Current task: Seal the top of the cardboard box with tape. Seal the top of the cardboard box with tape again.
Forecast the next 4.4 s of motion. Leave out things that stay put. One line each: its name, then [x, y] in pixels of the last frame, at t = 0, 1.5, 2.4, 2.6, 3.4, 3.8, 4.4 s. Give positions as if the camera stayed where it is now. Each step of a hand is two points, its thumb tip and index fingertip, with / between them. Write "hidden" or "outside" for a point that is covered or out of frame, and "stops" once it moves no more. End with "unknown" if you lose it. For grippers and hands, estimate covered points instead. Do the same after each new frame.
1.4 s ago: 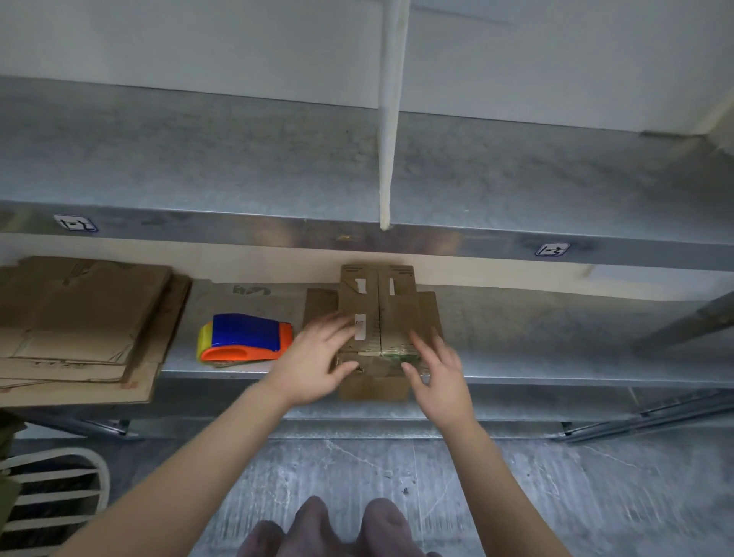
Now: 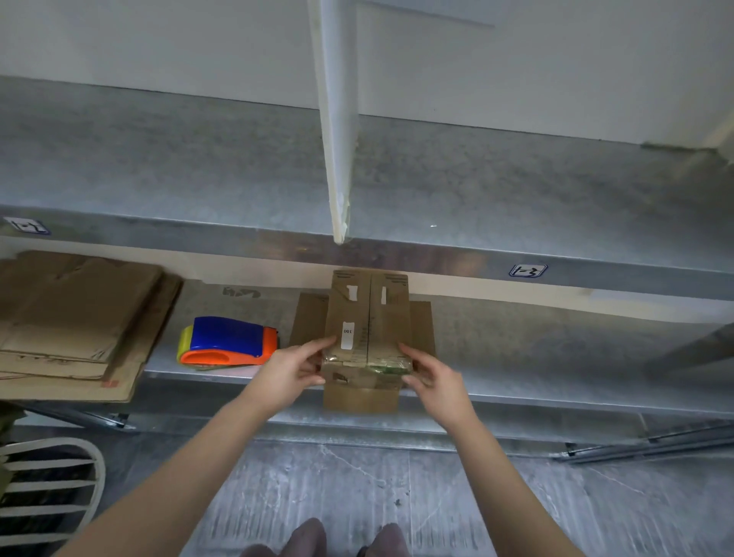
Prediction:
cardboard box with white labels: [367, 327] [376, 354] [372, 360] [370, 361] [372, 350] stops
left hand: [323, 380]/[334, 337] [343, 395]/[332, 349] [360, 406]/[325, 342] [348, 408]/[324, 358] [336, 405]/[324, 353] [234, 377]/[234, 334] [233, 353]/[237, 319]
right hand: [402, 378]/[398, 346] [405, 360]/[429, 335] [400, 377]/[427, 358] [388, 403]/[412, 361] [390, 399]/[403, 362] [271, 378]/[274, 341] [279, 363]/[290, 342]

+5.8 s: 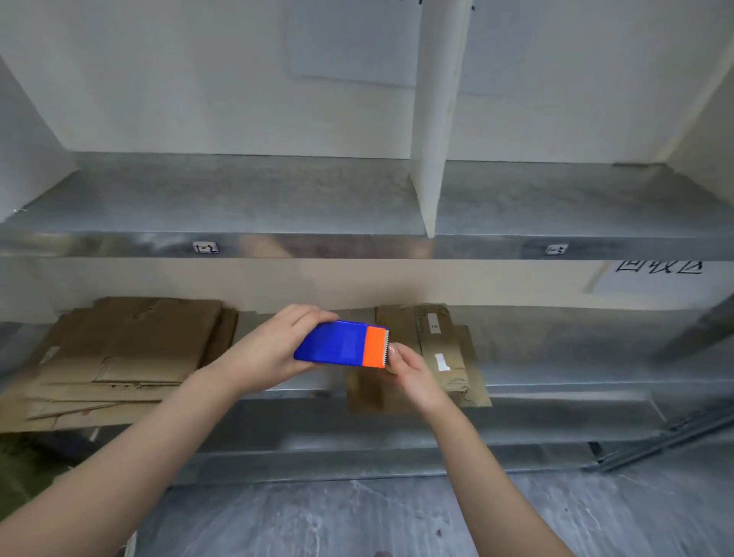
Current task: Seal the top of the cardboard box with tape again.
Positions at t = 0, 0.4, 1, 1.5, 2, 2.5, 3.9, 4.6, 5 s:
blue and orange tape dispenser: [338, 345] [422, 395] [362, 389] [355, 383] [359, 379] [350, 385] [345, 389] [344, 391] [339, 398]
left hand: [326, 362]/[335, 316] [417, 423]/[416, 368] [356, 417]/[357, 363] [353, 402]/[352, 354] [360, 397]/[358, 349] [350, 406]/[347, 356] [342, 401]/[340, 356] [340, 402]/[336, 359] [337, 412]/[330, 367]
right hand: [387, 345]/[371, 352] [464, 397]/[463, 410] [496, 383]/[495, 394] [478, 388]/[471, 391] [471, 380]/[472, 368] [440, 383]/[445, 354] stops

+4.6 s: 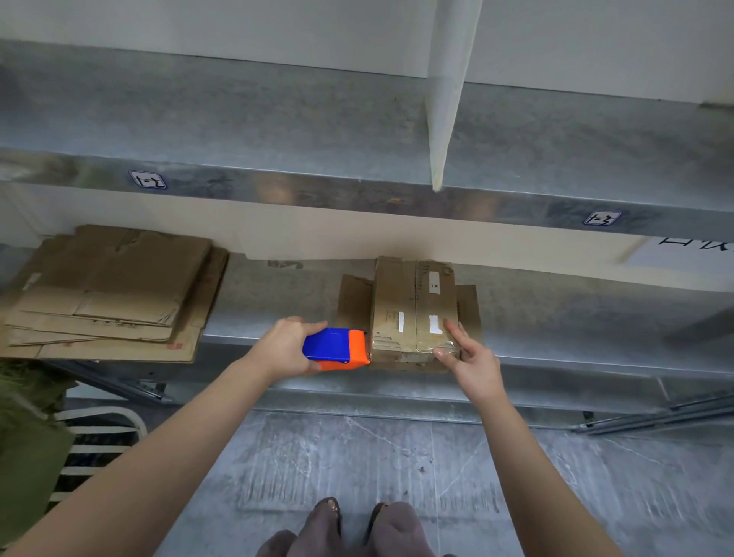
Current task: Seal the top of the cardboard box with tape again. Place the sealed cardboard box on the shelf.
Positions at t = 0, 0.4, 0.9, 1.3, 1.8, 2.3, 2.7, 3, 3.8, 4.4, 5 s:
cardboard box with white labels: [413, 311] [413, 311] [414, 311] [413, 311] [413, 312] [413, 312] [414, 314] [412, 311] [418, 311] [415, 316] [450, 293]
blue and orange tape dispenser: [333, 347] [327, 353] [309, 349] [299, 323] [286, 313] stops
left hand: [325, 361]/[325, 315] [321, 370]/[318, 322] [315, 353]/[305, 317] [297, 334]/[305, 299] [350, 334]/[358, 298] [407, 371]/[420, 340] [389, 370]/[385, 333] [383, 353]/[384, 333] [389, 356]/[392, 326] [402, 335]/[375, 300] [431, 289]/[408, 287]
right hand: [431, 350]/[443, 319] [432, 351]/[442, 320] [434, 351]/[444, 319] [434, 350]/[444, 319] [434, 348]/[445, 317] [428, 374]/[427, 348] [446, 371]/[449, 345] [443, 360]/[448, 343] [452, 360]/[454, 342] [448, 339]/[462, 311] [498, 316]/[504, 300]

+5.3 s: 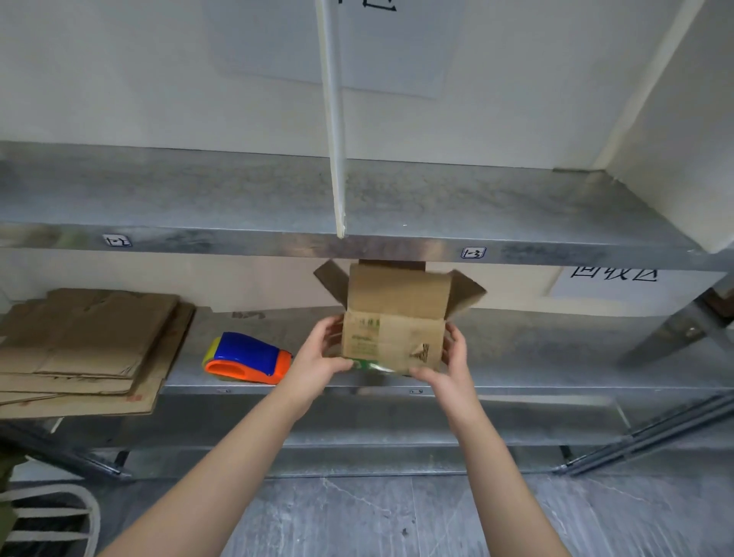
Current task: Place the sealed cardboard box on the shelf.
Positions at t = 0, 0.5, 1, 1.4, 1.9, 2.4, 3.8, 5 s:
cardboard box with white labels: [396, 319] [383, 342] [381, 346] [415, 345] [556, 365] [698, 364] [697, 339] [697, 339]
left hand: [356, 359]/[346, 318] [357, 387]/[348, 366] [342, 396]/[324, 367] [327, 388]/[325, 343] [453, 396]/[458, 351] [601, 401]/[606, 357] [700, 397]/[681, 366] [230, 429]/[221, 383]
right hand: [406, 366]/[438, 323] [393, 400]/[400, 387] [386, 394]/[399, 389] [418, 397]/[430, 385] [564, 423]/[579, 413] [725, 417]/outside outside [267, 410]/[265, 374]

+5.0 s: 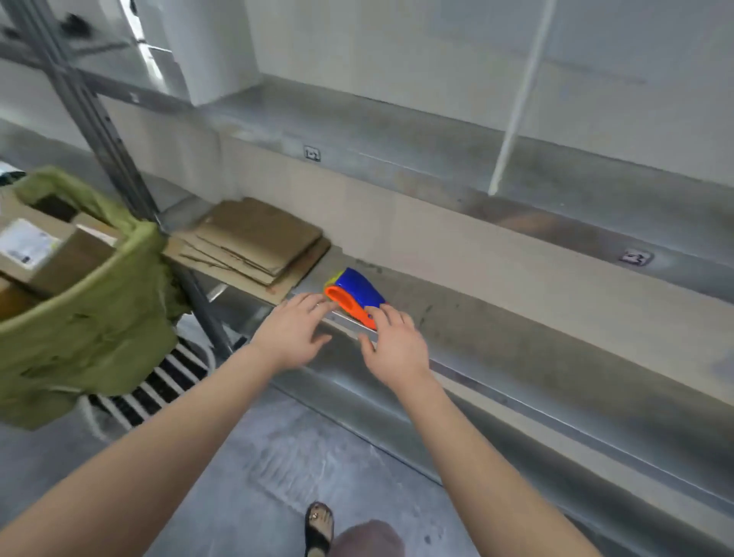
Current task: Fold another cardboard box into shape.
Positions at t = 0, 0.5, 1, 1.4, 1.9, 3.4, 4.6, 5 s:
cardboard box with torn flap: [259, 233] [259, 233] [253, 231] [255, 236] [255, 227] [510, 326] [504, 341] [520, 355]
left hand: [331, 335]/[336, 297] [216, 251]/[222, 225] [213, 226]/[221, 212] [217, 229]/[221, 215] [212, 224]/[217, 202] [473, 331]/[469, 274] [483, 322]/[484, 295] [500, 343]/[500, 314]
right hand: [363, 333]/[370, 307] [257, 261]/[267, 242] [265, 248]/[294, 243] [267, 255]/[291, 244] [267, 250]/[294, 232] [526, 367]/[562, 350] [538, 346]/[554, 327] [553, 361]/[569, 342]

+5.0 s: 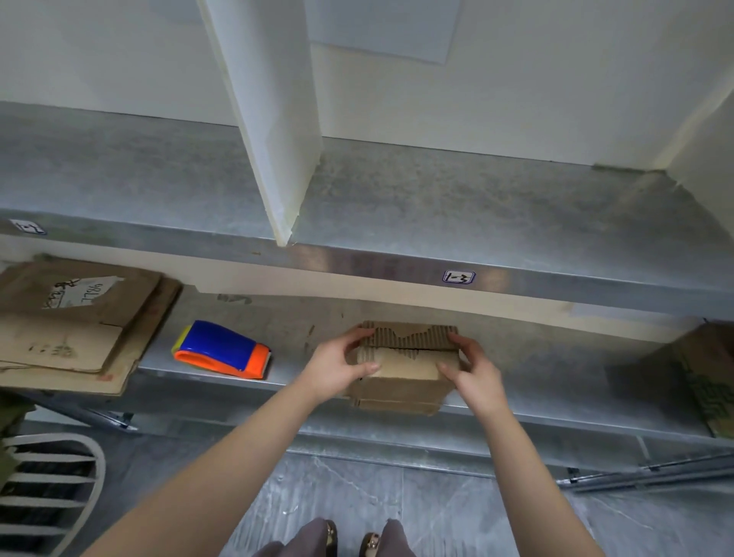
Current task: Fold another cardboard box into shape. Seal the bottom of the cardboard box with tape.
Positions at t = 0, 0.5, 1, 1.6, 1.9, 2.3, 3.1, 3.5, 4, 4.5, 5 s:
blue and orange tape dispenser: [221, 350] [221, 350] [221, 350] [221, 350] [221, 350] [231, 355] [229, 359] [212, 354] [199, 355] [202, 368] [199, 360]
cardboard box with torn flap: [405, 366] [376, 355] [373, 349] stops
left hand: [379, 366]/[375, 330] [352, 347]/[345, 316] [349, 340]/[347, 314] [297, 359]/[302, 324] [233, 359]/[243, 324] [221, 366]/[235, 332] [212, 370]/[231, 337] [197, 366]/[213, 333] [183, 364]/[203, 334] [179, 367]/[209, 345] [178, 374]/[200, 334]
right hand: [436, 362]/[446, 335] [405, 352]/[409, 326] [402, 348]/[406, 323] [338, 355]/[336, 329] [266, 362]/[268, 336] [265, 380]/[275, 351] [267, 377]/[282, 354] [268, 378]/[279, 358] [265, 369]/[275, 354] [252, 362]/[257, 339] [254, 376]/[262, 353]

